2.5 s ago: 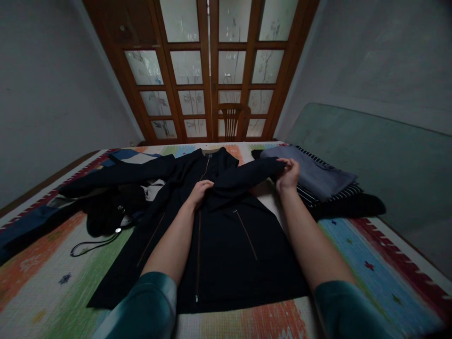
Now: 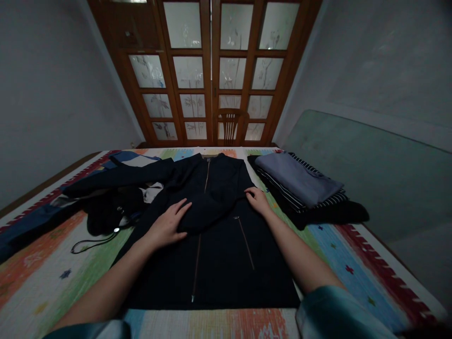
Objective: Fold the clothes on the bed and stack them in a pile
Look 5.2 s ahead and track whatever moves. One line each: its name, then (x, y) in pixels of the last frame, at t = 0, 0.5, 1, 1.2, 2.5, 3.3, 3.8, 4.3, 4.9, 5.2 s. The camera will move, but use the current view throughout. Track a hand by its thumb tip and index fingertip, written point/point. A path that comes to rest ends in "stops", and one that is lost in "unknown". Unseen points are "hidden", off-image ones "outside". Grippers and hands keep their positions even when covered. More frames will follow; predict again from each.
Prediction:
left hand: (187, 234)/(191, 205) (172, 207)/(171, 207) unknown
right hand: (247, 193)/(243, 193) (247, 193)/(242, 193) (245, 192)/(240, 192) (231, 183)/(232, 177) (226, 197)/(229, 189) (226, 196)/(228, 189) (234, 186)/(236, 180) (247, 169)/(247, 164) (264, 177)/(260, 182) (243, 198)/(244, 190)

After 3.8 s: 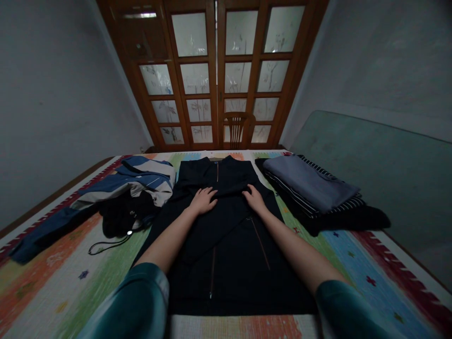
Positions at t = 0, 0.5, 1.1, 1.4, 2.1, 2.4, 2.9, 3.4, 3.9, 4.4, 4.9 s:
dark navy zip jacket: (219, 226) (219, 225) (219, 225) (219, 226) (219, 225) (218, 226) (219, 227) (223, 229) (227, 232) (228, 237) (228, 243)
left hand: (216, 201)/(217, 192) (207, 196)/(208, 185) (180, 188)/(183, 185) (192, 192)/(193, 183) (188, 191)/(189, 190) (192, 196)/(190, 186) (208, 192)/(203, 182) unknown
right hand: (243, 190)/(244, 184) (256, 173)/(256, 168) (273, 180)/(269, 186) (252, 202)/(253, 194) (244, 203)/(248, 200) (244, 207)/(247, 206) (245, 199)/(244, 195) (245, 204)/(248, 194) (241, 187)/(244, 180) (240, 194)/(245, 186) (246, 193)/(247, 188)

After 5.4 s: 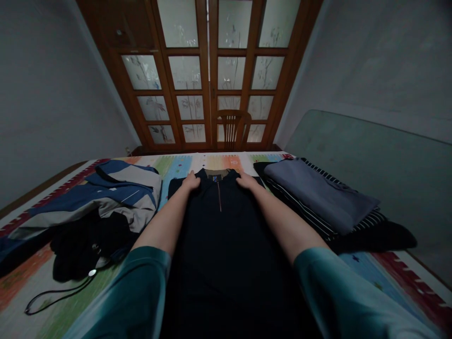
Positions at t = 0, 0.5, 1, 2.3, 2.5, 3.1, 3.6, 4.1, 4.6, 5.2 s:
dark navy zip jacket: (225, 254) (227, 255) (227, 263) (226, 262) (226, 261) (227, 260) (228, 260) (227, 258) (222, 230) (225, 252)
left hand: (199, 179)/(193, 172) (194, 181)/(196, 180) (208, 180)/(202, 182) (213, 192)/(210, 181) (213, 191)/(209, 181) (214, 191)/(210, 182) (197, 184)/(195, 183) (189, 188)/(189, 184) (180, 151)/(179, 148) (162, 246)/(164, 244)
right hand: (236, 179)/(235, 173) (245, 179)/(243, 175) (235, 183)/(242, 187) (227, 191)/(227, 182) (227, 191)/(228, 181) (227, 189)/(229, 182) (241, 183)/(243, 182) (252, 185)/(249, 181) (267, 154)/(265, 147) (291, 236)/(291, 234)

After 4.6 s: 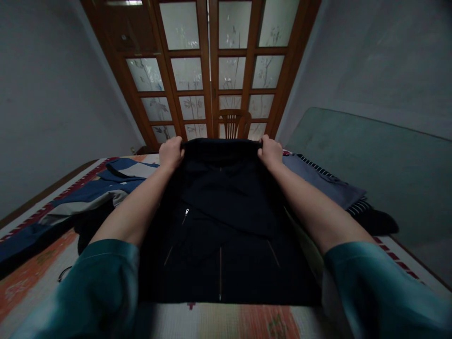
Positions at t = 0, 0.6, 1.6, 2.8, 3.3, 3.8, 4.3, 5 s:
dark navy zip jacket: (222, 218) (223, 234) (220, 202) (219, 206) stops
left hand: (183, 148)/(182, 145) (169, 228)/(170, 227) (175, 200)/(185, 188) (187, 225)/(186, 209) (217, 187)/(210, 179) (190, 185)/(181, 179) unknown
right hand: (262, 149)/(260, 143) (282, 221)/(281, 218) (268, 199)/(255, 186) (263, 221)/(254, 207) (221, 186)/(225, 178) (238, 182)/(245, 176) (246, 185)/(252, 179) (257, 186)/(258, 184)

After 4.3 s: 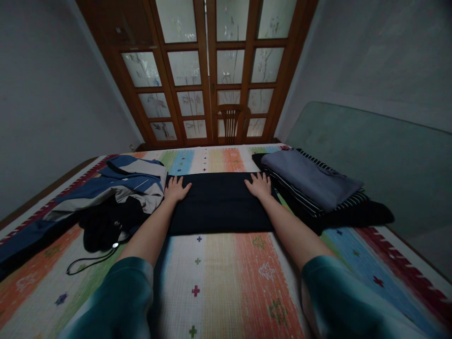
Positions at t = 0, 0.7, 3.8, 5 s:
right hand: (246, 180)/(252, 174) (257, 180)/(258, 179) (219, 174)/(222, 177) (240, 186)/(246, 180)

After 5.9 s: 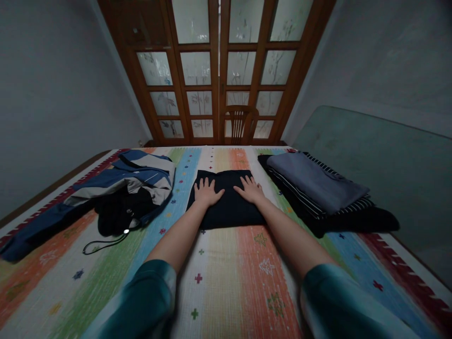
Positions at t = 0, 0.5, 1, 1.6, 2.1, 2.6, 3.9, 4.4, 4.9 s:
dark navy zip jacket: (227, 199) (228, 198) (223, 199) (220, 202) (220, 205) (221, 209) hidden (313, 170) (313, 170)
left hand: (224, 189)/(213, 181) (226, 188)/(222, 184) (216, 200)/(208, 190) (204, 193)/(199, 187) (204, 193)/(200, 188) (204, 192)/(201, 186) (196, 192)/(192, 186) (200, 194)/(199, 190) (202, 195)/(202, 194)
right hand: (234, 187)/(240, 178) (236, 187)/(243, 179) (235, 192)/(242, 185) (225, 181)/(231, 178) (215, 187)/(222, 184) (215, 187)/(221, 185) unknown

